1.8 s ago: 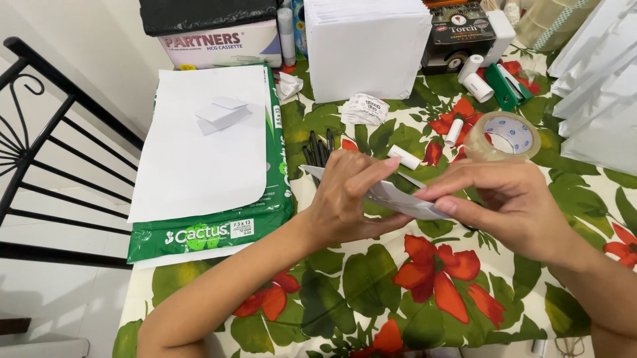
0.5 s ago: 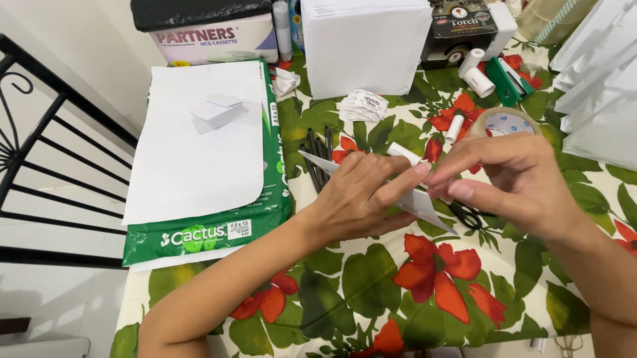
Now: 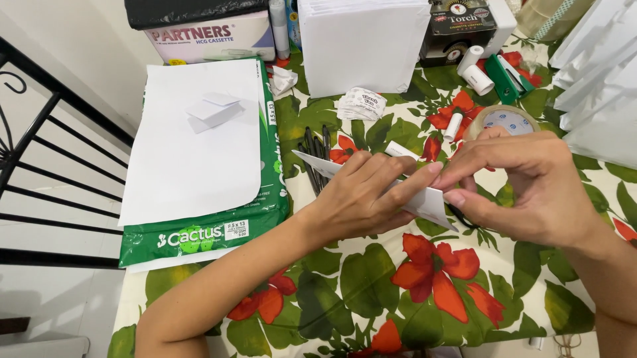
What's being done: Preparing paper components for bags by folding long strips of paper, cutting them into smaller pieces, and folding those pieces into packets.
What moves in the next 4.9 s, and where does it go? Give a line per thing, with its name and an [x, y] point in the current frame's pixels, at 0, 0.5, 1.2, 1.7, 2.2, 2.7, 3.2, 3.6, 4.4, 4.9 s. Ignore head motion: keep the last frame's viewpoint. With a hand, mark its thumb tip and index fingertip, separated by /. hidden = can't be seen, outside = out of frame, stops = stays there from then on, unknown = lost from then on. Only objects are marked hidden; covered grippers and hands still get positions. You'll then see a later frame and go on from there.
white paper packet: [413, 199] [409, 185] [408, 164] [383, 144] [349, 165] [322, 176] [304, 172] [303, 138] [286, 109] [308, 177]
black pen: hidden hidden hidden hidden hidden hidden [331, 134] [328, 94] hidden hidden
black pen: hidden hidden hidden hidden hidden hidden hidden [307, 179] [307, 179] [314, 141]
left hand: [421, 204]/[432, 169] [414, 178]/[443, 164] [396, 171]/[405, 130] [360, 160]/[356, 108] [332, 160]/[312, 122] [306, 151]/[282, 114] [299, 152]/[266, 115] [295, 145]/[252, 106] [296, 145]/[246, 100] [305, 159]/[263, 118]
right hand: [444, 194]/[440, 188] [458, 194]/[452, 185] [478, 166]/[475, 151] [456, 137]/[451, 129] [408, 168]/[401, 151] [380, 201]/[352, 172] [317, 149]/[326, 128] [339, 117]/[335, 99] [343, 83]/[338, 64] [315, 156]/[314, 145]

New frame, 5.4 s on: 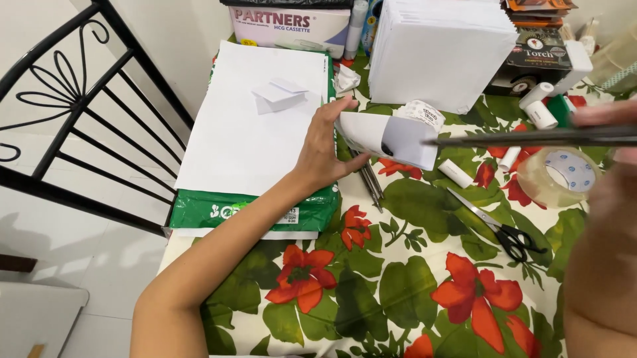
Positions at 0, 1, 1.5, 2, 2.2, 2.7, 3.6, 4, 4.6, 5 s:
white paper packet: [383, 136] [375, 180] [368, 166] [368, 157] [365, 139] [349, 134] [365, 168] [365, 155] [333, 97] [399, 107]
black pen: [373, 179] [380, 154] [383, 141] [398, 91] [507, 91] hidden hidden hidden hidden hidden
black pen: [367, 185] [367, 185] [367, 185] [367, 185] [367, 185] [367, 185] [402, 245] hidden hidden hidden
left hand: [371, 148]/[349, 100] [372, 160]/[352, 114] [367, 153]/[338, 108] [358, 149]/[334, 108] [354, 145]/[331, 105] [358, 150]/[328, 102] [362, 153]/[336, 110] [359, 150]/[338, 109] [366, 151]/[334, 111] [395, 168]/[363, 111]
right hand: [588, 137]/[591, 106] [360, 147]/[362, 141] [378, 149]/[372, 135] [413, 89]/[417, 68] [610, 98]/[571, 67] [372, 121]/[359, 86] [446, 257]/[430, 241] unknown

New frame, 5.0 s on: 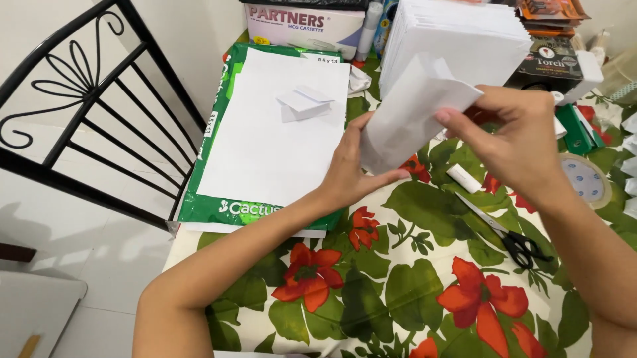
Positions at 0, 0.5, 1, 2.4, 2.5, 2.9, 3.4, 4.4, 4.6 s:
white paper packet: [413, 111] [455, 179] [470, 197] [476, 195] [479, 192] [482, 197] [478, 198] [483, 218] [476, 224]
left hand: [406, 172]/[376, 114] [451, 170]/[440, 174] [473, 183]/[463, 186] [475, 178]/[483, 170] [475, 176]/[488, 171] [469, 187]/[478, 184] [468, 182]/[483, 180] [449, 192]/[490, 192] [449, 189]/[487, 203]
right hand: [436, 118]/[434, 114] [469, 186]/[480, 173] [491, 187]/[497, 184] [485, 183]/[493, 164] [487, 186]/[493, 167] [490, 197]/[496, 180] [491, 194]/[497, 178] [494, 209]/[492, 199] [499, 205]/[488, 209]

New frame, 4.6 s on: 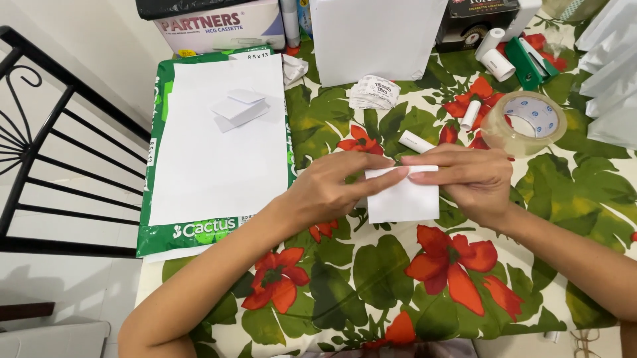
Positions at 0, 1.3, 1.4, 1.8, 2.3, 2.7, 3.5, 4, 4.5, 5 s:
white paper packet: [402, 196] [389, 178] [387, 177] [389, 176] [388, 181] [389, 183] [390, 180] [390, 178] stops
left hand: [367, 167]/[401, 174] [383, 159]/[390, 154] [381, 156]/[389, 153] [381, 152]/[388, 150] [389, 164]/[392, 153] [401, 183]/[402, 160] [397, 180]/[402, 160] [398, 171]/[401, 150] [396, 157]/[401, 150] [382, 156]/[382, 144]
right hand: [427, 170]/[412, 177] [412, 162]/[409, 147] [411, 159]/[409, 145] [415, 154]/[411, 143] [418, 174]/[408, 152] [422, 170]/[414, 161] [421, 162]/[421, 154] [422, 151]/[419, 149] [414, 158]/[414, 151] [412, 160]/[411, 145]

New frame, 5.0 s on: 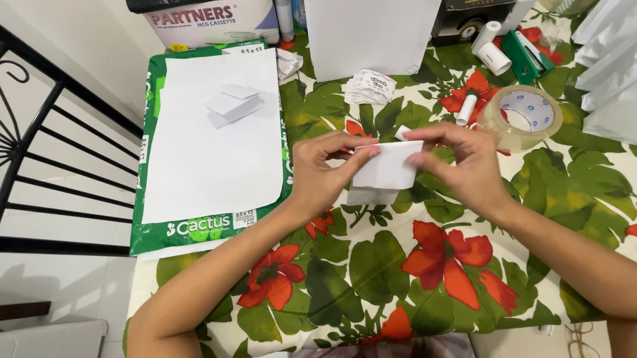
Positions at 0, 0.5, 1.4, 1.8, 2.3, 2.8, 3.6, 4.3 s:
white paper packet: [383, 170] [380, 171] [389, 175] [393, 170] [390, 173] [385, 179] [404, 188] [412, 172]
roll of clear packing tape: [522, 116] [522, 116] [522, 116] [522, 116] [522, 116] [522, 116] [521, 104] [525, 70]
left hand: [377, 150]/[376, 139] [388, 157]/[383, 137] [376, 131]/[378, 134] [367, 136]/[368, 130] [372, 165]/[370, 157] [367, 165]/[369, 129] [415, 178]/[415, 146] [501, 122]/[494, 46]
right hand: [407, 155]/[407, 140] [402, 157]/[405, 150] [406, 153]/[410, 152] [410, 153]/[413, 149] [406, 154]/[411, 151] [399, 163]/[396, 142] [511, 147]/[516, 130] [488, 147]/[501, 128]

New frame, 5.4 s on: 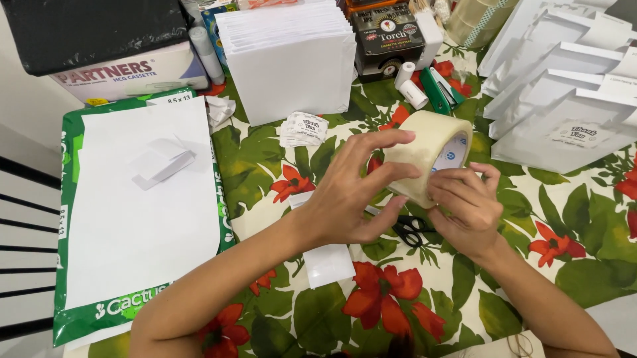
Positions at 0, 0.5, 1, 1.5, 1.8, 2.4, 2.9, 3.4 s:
roll of clear packing tape: [430, 157] [430, 158] [427, 161] [427, 163] [422, 166] [419, 174] [414, 173] [409, 181]
left hand: [403, 194]/[413, 175] [411, 187]/[411, 172] [411, 185]/[405, 175] [401, 166]/[398, 165] [416, 170]/[408, 164] [415, 159]/[413, 137] [406, 146]/[393, 145] [406, 157]/[402, 145]
right hand: [432, 192]/[431, 199] [423, 192]/[428, 197] [423, 195]/[427, 202] [415, 199]/[423, 200] [404, 202]/[425, 206] [401, 214]/[423, 211] [407, 210]/[424, 204] [411, 218]/[423, 208]

